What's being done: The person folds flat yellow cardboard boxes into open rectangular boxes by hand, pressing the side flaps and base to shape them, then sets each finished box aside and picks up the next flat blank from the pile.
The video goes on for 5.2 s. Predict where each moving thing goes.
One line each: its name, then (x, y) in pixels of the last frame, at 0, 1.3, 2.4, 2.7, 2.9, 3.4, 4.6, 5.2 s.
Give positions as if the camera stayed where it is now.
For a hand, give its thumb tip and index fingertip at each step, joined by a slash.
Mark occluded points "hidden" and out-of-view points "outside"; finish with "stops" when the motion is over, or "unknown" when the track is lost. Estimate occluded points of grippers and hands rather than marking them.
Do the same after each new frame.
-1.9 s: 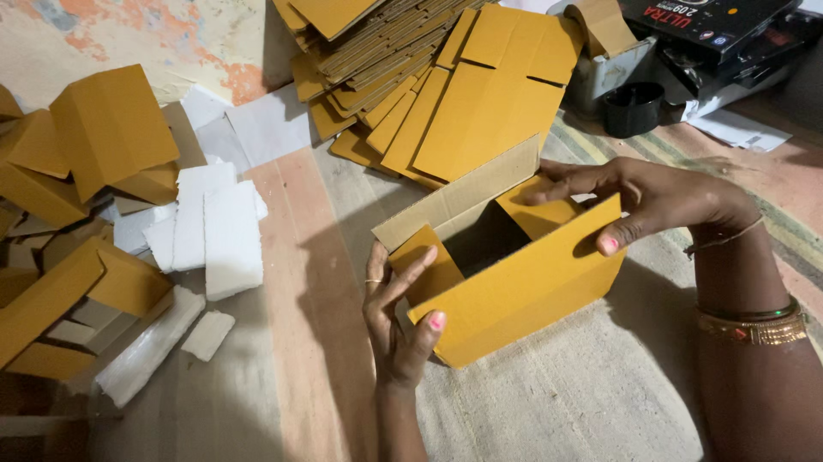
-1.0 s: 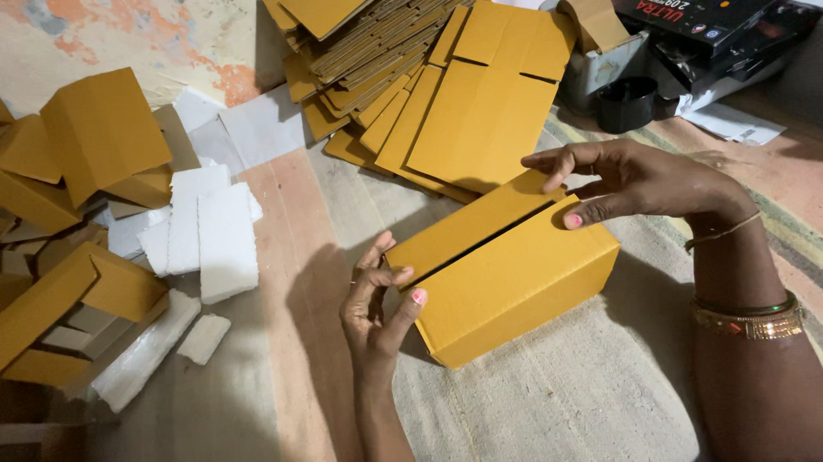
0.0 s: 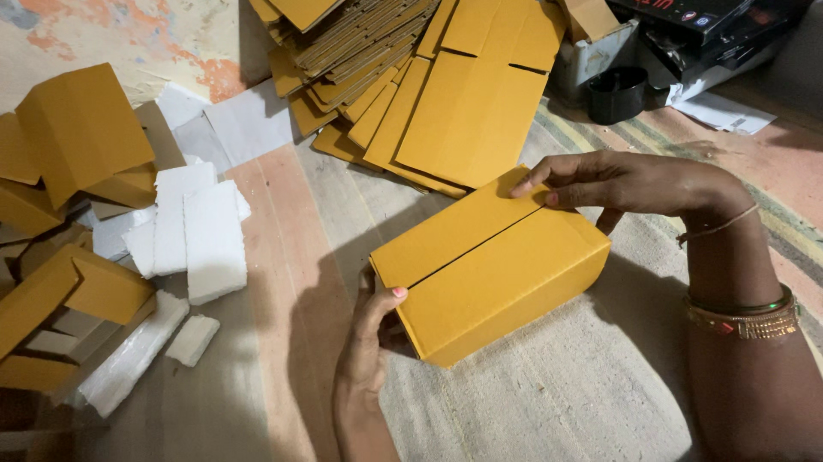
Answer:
yellow cardboard box: (489, 263) (484, 249) (490, 254) (497, 256) (498, 253) (500, 257) (458, 215) (450, 224)
left hand: (399, 292)/(392, 252) (554, 373)/(519, 309) (486, 299)/(377, 284) (491, 303)/(448, 284) (486, 304)/(469, 301) (485, 305)/(473, 308) (427, 281)/(366, 237) (422, 271)/(350, 230)
right hand: (542, 196)/(515, 189) (528, 156)/(517, 161) (514, 195)/(507, 164) (512, 196)/(484, 163) (510, 174)/(489, 176) (488, 194)/(532, 199) (500, 146)/(501, 143) (481, 153)/(479, 145)

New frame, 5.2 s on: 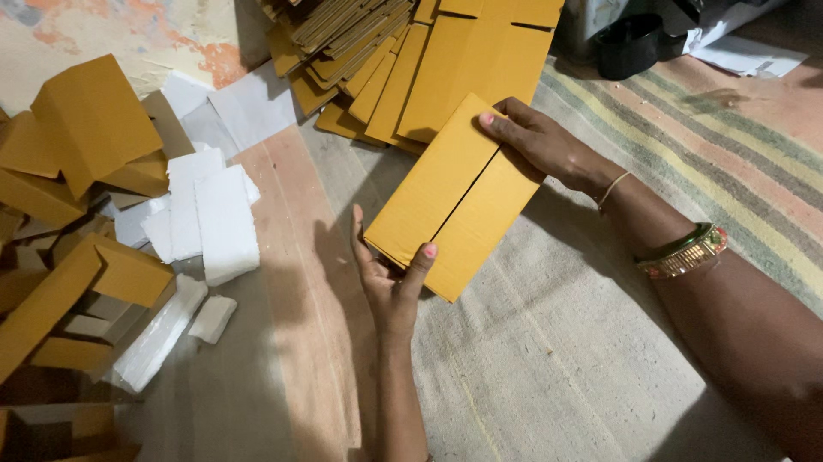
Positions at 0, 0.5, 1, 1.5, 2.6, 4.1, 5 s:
yellow cardboard box: (457, 196) (449, 212) (457, 207) (448, 195) (464, 200) (455, 198) (462, 193)
left hand: (429, 244)/(356, 207) (395, 246)/(372, 215) (394, 254)/(377, 223) (413, 247)/(363, 209) (444, 257)/(400, 220) (422, 255)/(374, 213) (419, 249)/(421, 238)
right hand: (485, 120)/(485, 113) (527, 234)/(464, 109) (535, 220)/(486, 148) (491, 120)/(484, 92) (503, 112)/(480, 112) (495, 103)/(479, 100) (411, 216)/(384, 183)

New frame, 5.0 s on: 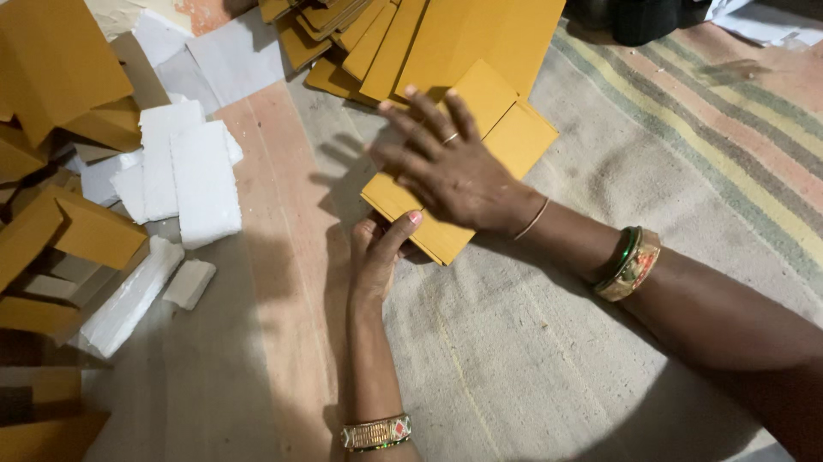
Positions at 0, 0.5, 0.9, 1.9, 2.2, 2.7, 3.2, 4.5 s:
yellow cardboard box: (459, 163) (453, 171) (452, 171) (506, 177) (487, 142) (459, 166) (451, 174) (444, 173)
left hand: (412, 220)/(414, 209) (415, 215)/(416, 213) (415, 221)/(416, 212) (439, 225)/(462, 202) (396, 229)/(428, 196) (422, 215)/(410, 197) (431, 216)/(409, 188) (412, 203)/(406, 187)
right hand: (404, 185)/(377, 149) (456, 107)/(454, 53) (433, 134)/(416, 98) (525, 99)/(549, 97) (519, 85)/(521, 58) (497, 109)/(481, 89) (489, 66)/(492, 114) (441, 144)/(431, 84)

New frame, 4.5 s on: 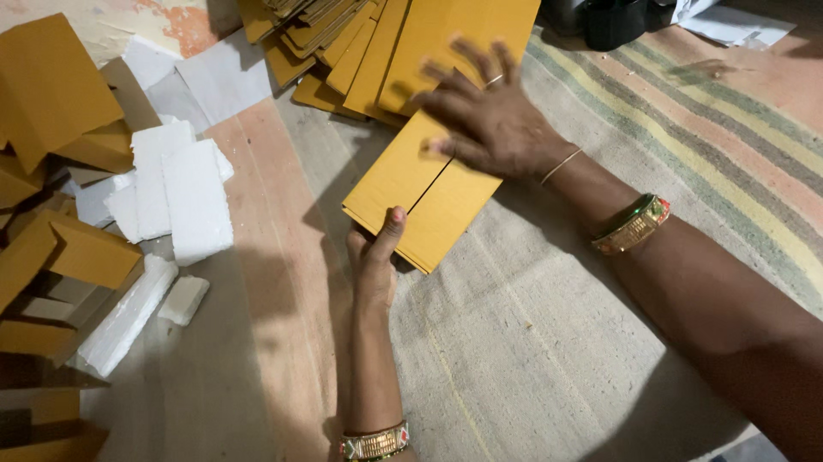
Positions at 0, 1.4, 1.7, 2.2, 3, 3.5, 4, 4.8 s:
left hand: (400, 211)/(395, 196) (406, 223)/(393, 193) (413, 220)/(395, 193) (417, 206)/(349, 156) (428, 224)/(383, 180) (414, 228)/(349, 177) (421, 228)/(372, 181) (431, 230)/(381, 178)
right hand: (426, 152)/(414, 94) (457, 120)/(458, 54) (469, 82)/(452, 79) (480, 68)/(467, 66) (498, 73)/(472, 68) (488, 75)/(467, 74) (439, 143)/(440, 123) (510, 50)/(471, 62)

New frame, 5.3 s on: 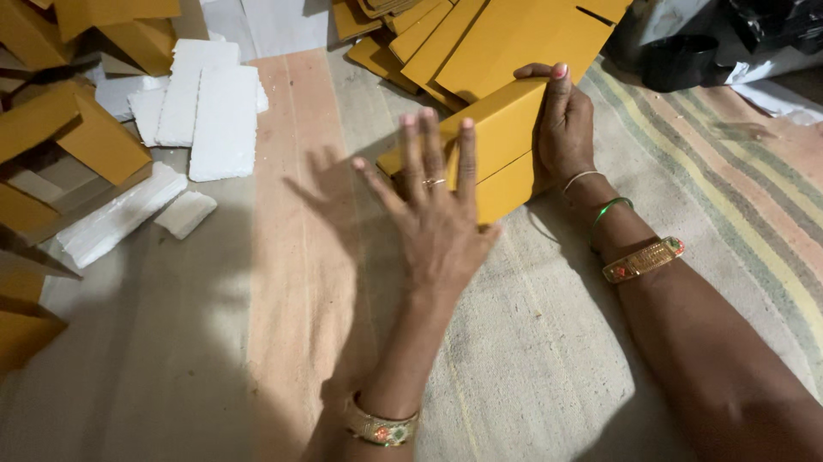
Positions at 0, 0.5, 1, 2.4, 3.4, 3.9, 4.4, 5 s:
yellow cardboard box: (473, 157) (469, 157) (469, 160) (468, 160) (467, 158) (438, 169) (426, 183) (427, 180)
left hand: (502, 227)/(459, 122) (490, 225)/(452, 125) (479, 194)/(399, 128) (442, 193)/(430, 177) (434, 185)/(409, 148) (512, 221)/(474, 117) (484, 231)/(440, 120) (488, 224)/(445, 120)
right hand: (563, 60)/(517, 75) (557, 65)/(512, 76) (547, 66)/(516, 74) (554, 71)/(535, 43) (547, 73)/(519, 73) (515, 82)/(498, 81) (491, 98)/(477, 96) (490, 101)/(478, 96)

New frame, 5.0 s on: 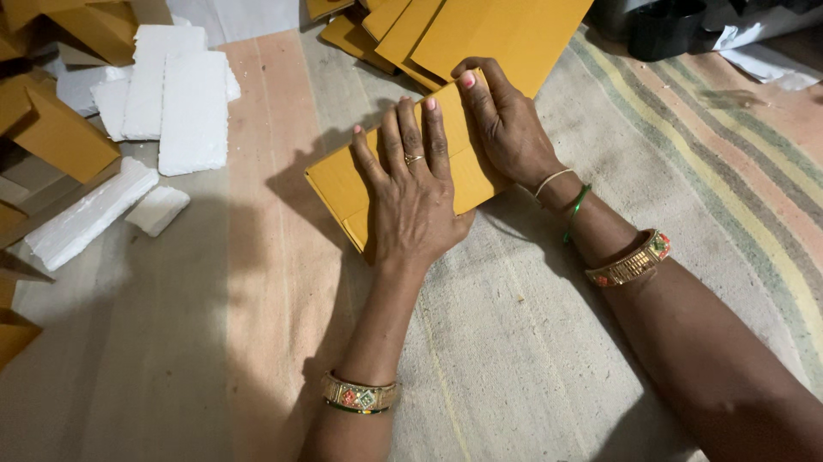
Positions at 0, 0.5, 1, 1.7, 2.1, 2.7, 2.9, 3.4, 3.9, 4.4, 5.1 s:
yellow cardboard box: (409, 164) (418, 162) (413, 166) (430, 160) (444, 156) (438, 160) (442, 157) outside hidden hidden hidden
flat yellow cardboard blank: (502, 21) (502, 21) (502, 21) (502, 21) (502, 21) (502, 21) (502, 21) (502, 21) (502, 21) (502, 21) (456, 114)
left hand: (475, 208)/(425, 100) (413, 147)/(313, 119) (380, 163)/(346, 143) (404, 187)/(374, 146) (411, 190)/(378, 141) (412, 185)/(377, 140) (399, 179)/(377, 146) (348, 159)/(356, 160) (376, 168)/(364, 160) (374, 173)/(365, 169) (356, 167)/(346, 167)
right hand: (470, 78)/(459, 74) (470, 78)/(463, 79) (478, 75)/(465, 78) (496, 70)/(492, 55) (412, 145)/(395, 113) (512, 64)/(488, 73) (486, 119)/(483, 75) outside unknown

